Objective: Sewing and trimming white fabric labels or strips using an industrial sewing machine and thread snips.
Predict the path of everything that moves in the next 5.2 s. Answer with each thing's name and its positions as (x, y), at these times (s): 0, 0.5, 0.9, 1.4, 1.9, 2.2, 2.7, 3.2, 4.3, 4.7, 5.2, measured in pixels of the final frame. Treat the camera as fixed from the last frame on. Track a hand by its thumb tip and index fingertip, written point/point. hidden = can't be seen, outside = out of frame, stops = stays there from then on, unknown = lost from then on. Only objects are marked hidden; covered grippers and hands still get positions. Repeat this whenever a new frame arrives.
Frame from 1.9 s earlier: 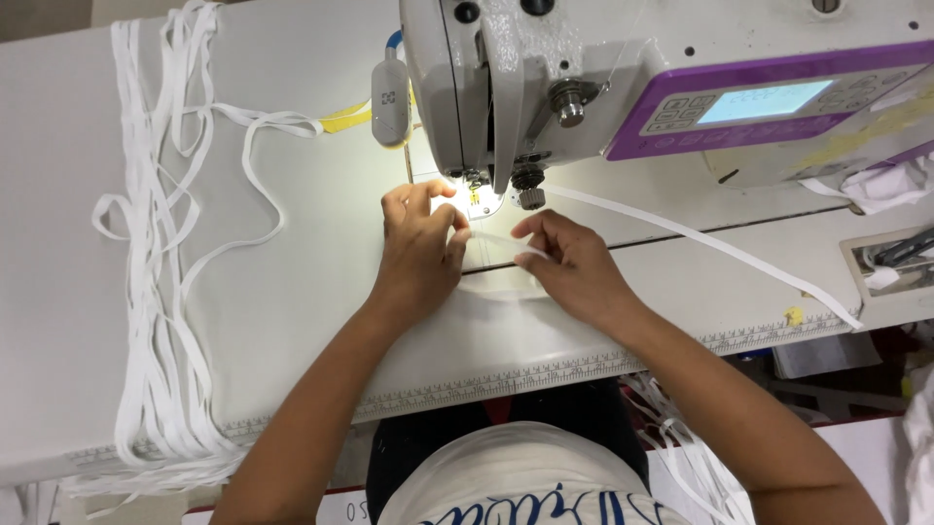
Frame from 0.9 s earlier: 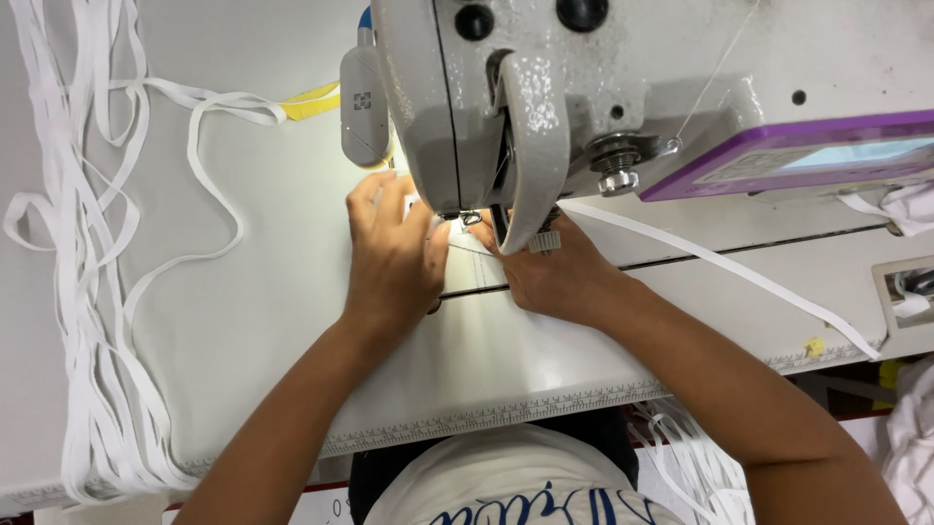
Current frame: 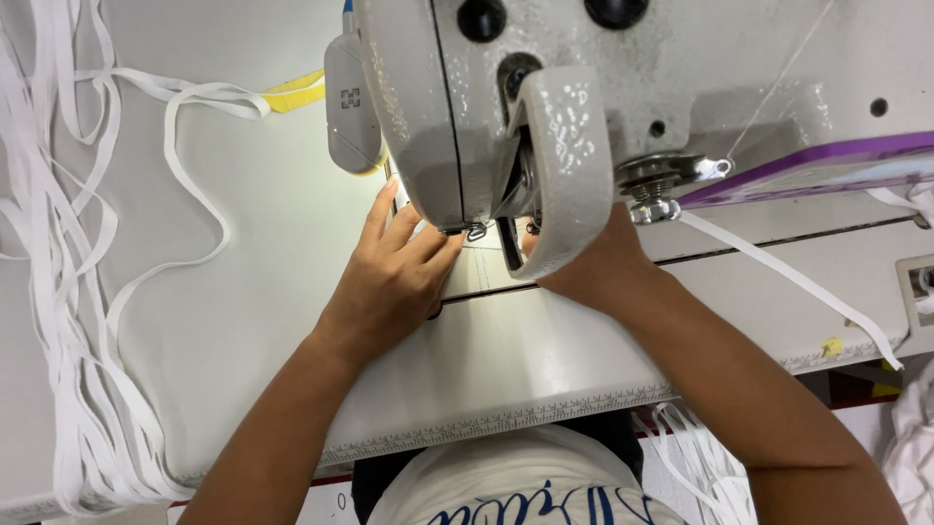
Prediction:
long white fabric strip: (693, 222) (700, 223) (714, 228) (715, 230) (711, 228) (714, 229) (712, 228) (693, 217) (637, 188) (638, 183) (628, 181)
left hand: (447, 241)/(458, 237) (444, 244)/(454, 240) (446, 244)/(454, 241) (444, 237)/(452, 241) (440, 239)/(452, 239) (440, 239)/(450, 241) (437, 235)/(453, 233) (434, 227)/(458, 216) (428, 226)/(453, 214) (430, 224)/(455, 213) (441, 224)/(457, 216)
right hand: (516, 254)/(532, 227) (496, 267)/(506, 245) (505, 241)/(499, 247) (495, 242)/(499, 245) (496, 248)/(508, 250) (490, 250)/(508, 252) (496, 250)/(519, 254) (507, 248)/(537, 256) (542, 213)/(530, 228) (540, 210)/(541, 229) (523, 212)/(540, 235)

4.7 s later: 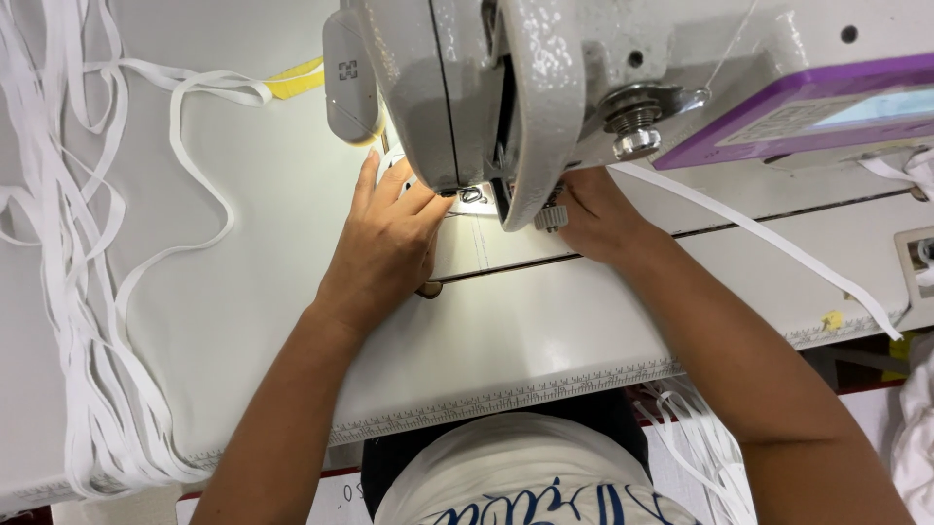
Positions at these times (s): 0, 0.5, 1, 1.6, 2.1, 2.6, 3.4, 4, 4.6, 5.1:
long white fabric strip: (630, 171) (620, 169) (604, 187) (593, 189) (606, 185) (597, 185) (637, 206) stops
left hand: (426, 216)/(450, 204) (437, 216)/(452, 208) (437, 227)/(459, 211) (462, 228)/(465, 229) (480, 236)/(493, 238) (472, 238)/(486, 228) (430, 224)/(448, 231) (449, 238)/(451, 214) (455, 235)/(452, 212) (465, 239)/(457, 208)
right hand: (534, 199)/(536, 219) (517, 200)/(534, 224) (510, 243)/(492, 228) (515, 279)/(485, 244) (510, 240)/(507, 242) (506, 238)/(504, 244) (476, 227)/(477, 246) (475, 235)/(471, 243) (482, 230)/(480, 236) (480, 226)/(481, 228)

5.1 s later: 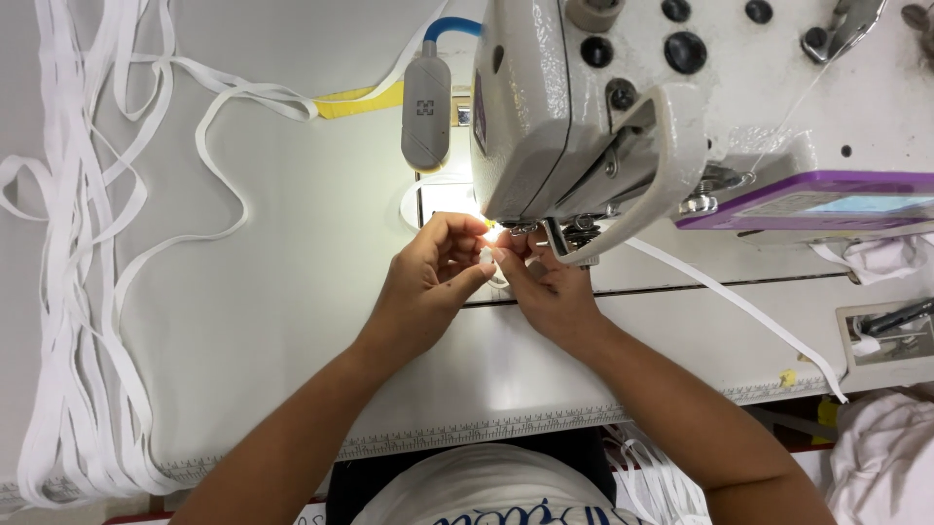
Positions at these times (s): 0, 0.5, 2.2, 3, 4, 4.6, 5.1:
long white fabric strip: (642, 246) (642, 246) (338, 242) (320, 265) (324, 263) (397, 287) (398, 255)
left hand: (489, 261)/(484, 233) (486, 264)/(484, 240) (49, 364)/(48, 332) (128, 351)/(128, 332) unknown
right hand: (497, 253)/(497, 255) (494, 255)/(495, 258) (651, 185)/(680, 193) (706, 296)/(695, 292) (737, 336)/(720, 331) (732, 414)/(712, 390) (803, 396)/(787, 401)

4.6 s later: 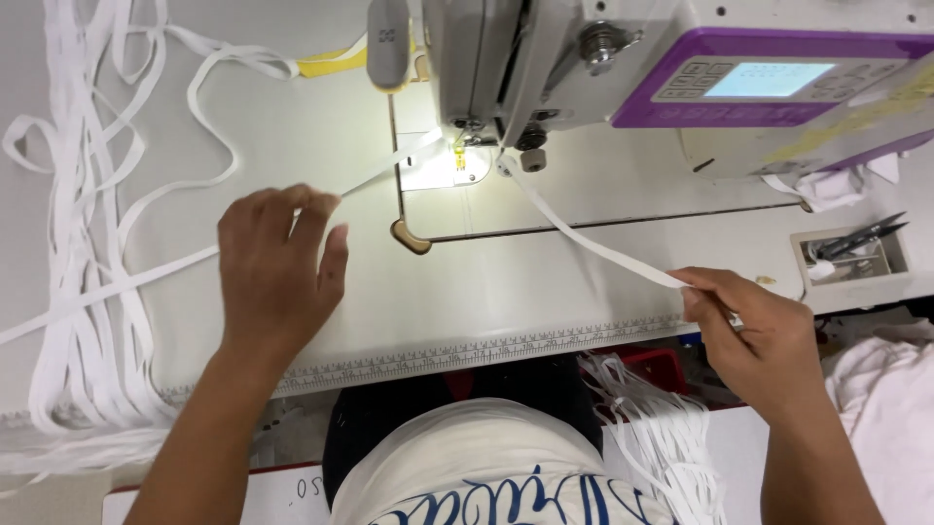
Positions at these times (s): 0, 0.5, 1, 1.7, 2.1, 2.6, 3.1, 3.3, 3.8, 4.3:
long white fabric strip: (382, 168) (365, 167) (365, 168) (377, 178) (367, 173) (352, 173) stops
black thread snips: (857, 239) (857, 239) (857, 239) (857, 239) (857, 239) (857, 239) (857, 239) (857, 239) (857, 239) (871, 226)
left hand: (333, 222)/(332, 206) (302, 194)/(296, 195) (288, 201)/(292, 191) (574, 332)/(584, 335) (547, 306)/(551, 307) (510, 294)/(514, 293) (514, 303)/(518, 302) (513, 304)/(517, 301) (510, 297)/(517, 294) (569, 267)/(580, 245)
right hand: (696, 297)/(676, 278) (762, 282)/(748, 289) (745, 262)/(739, 261) (603, 336)/(605, 333) (613, 307)/(604, 305) (795, 168)/(786, 165) outside outside (778, 228)/(765, 226) (897, 213)/(912, 225)

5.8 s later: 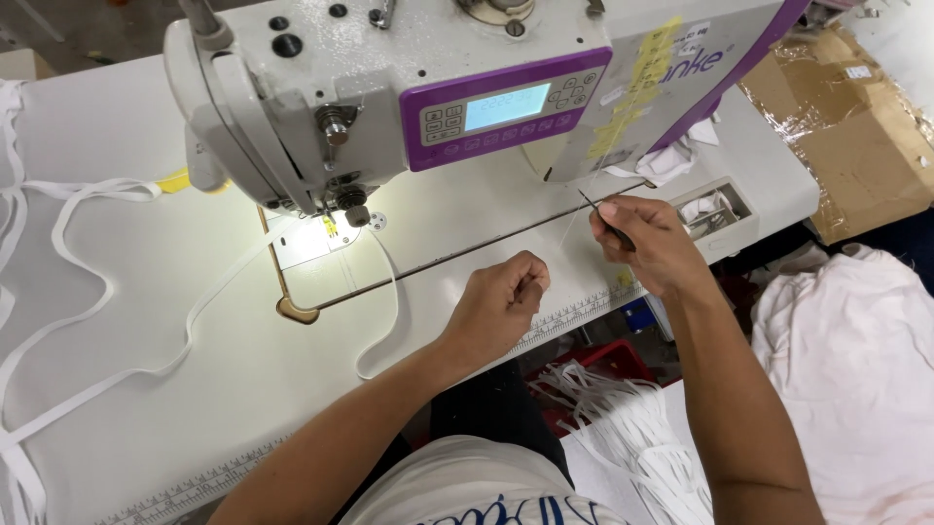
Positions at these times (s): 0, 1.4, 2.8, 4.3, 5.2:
black thread snips: (610, 223) (618, 222) (429, 293) (551, 295) (754, 221)
left hand: (534, 285)/(542, 299) (501, 289)/(512, 299) (378, 339)/(383, 336) (340, 391)/(348, 383) outside
right hand: (602, 202)/(594, 232) (624, 198)/(597, 225) (395, 324)/(400, 336) (541, 282)/(529, 309) (758, 212)/(750, 208)

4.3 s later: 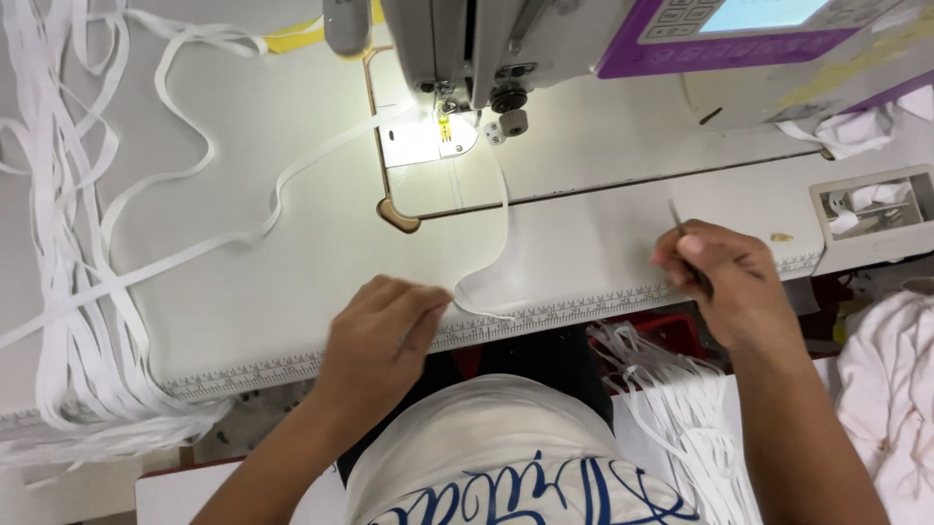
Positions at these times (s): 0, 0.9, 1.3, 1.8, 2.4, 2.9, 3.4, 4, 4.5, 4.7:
long white fabric strip: (306, 160) (306, 160) (306, 160) (297, 160) (323, 154) (304, 155) (282, 166) (285, 171) (261, 166) (260, 167)
black thread snips: (690, 255) outside (871, 208) stops
left hand: (442, 309)/(449, 302) (330, 446)/(321, 469) (246, 420)/(233, 425) (320, 427)/(332, 417) (237, 205)/(240, 207) (211, 207)/(214, 210) (555, 322)/(575, 277) (510, 316)/(514, 319) (503, 319)/(508, 324) (504, 317)/(505, 323)
right hand: (686, 237)/(658, 265) outside (916, 195)/(920, 193) (502, 147)/(537, 148) (556, 145)/(548, 135) (724, 208)/(708, 200) (593, 312)/(567, 299) (539, 314)/(536, 296) (521, 337)/(503, 320) (536, 334)/(508, 326)

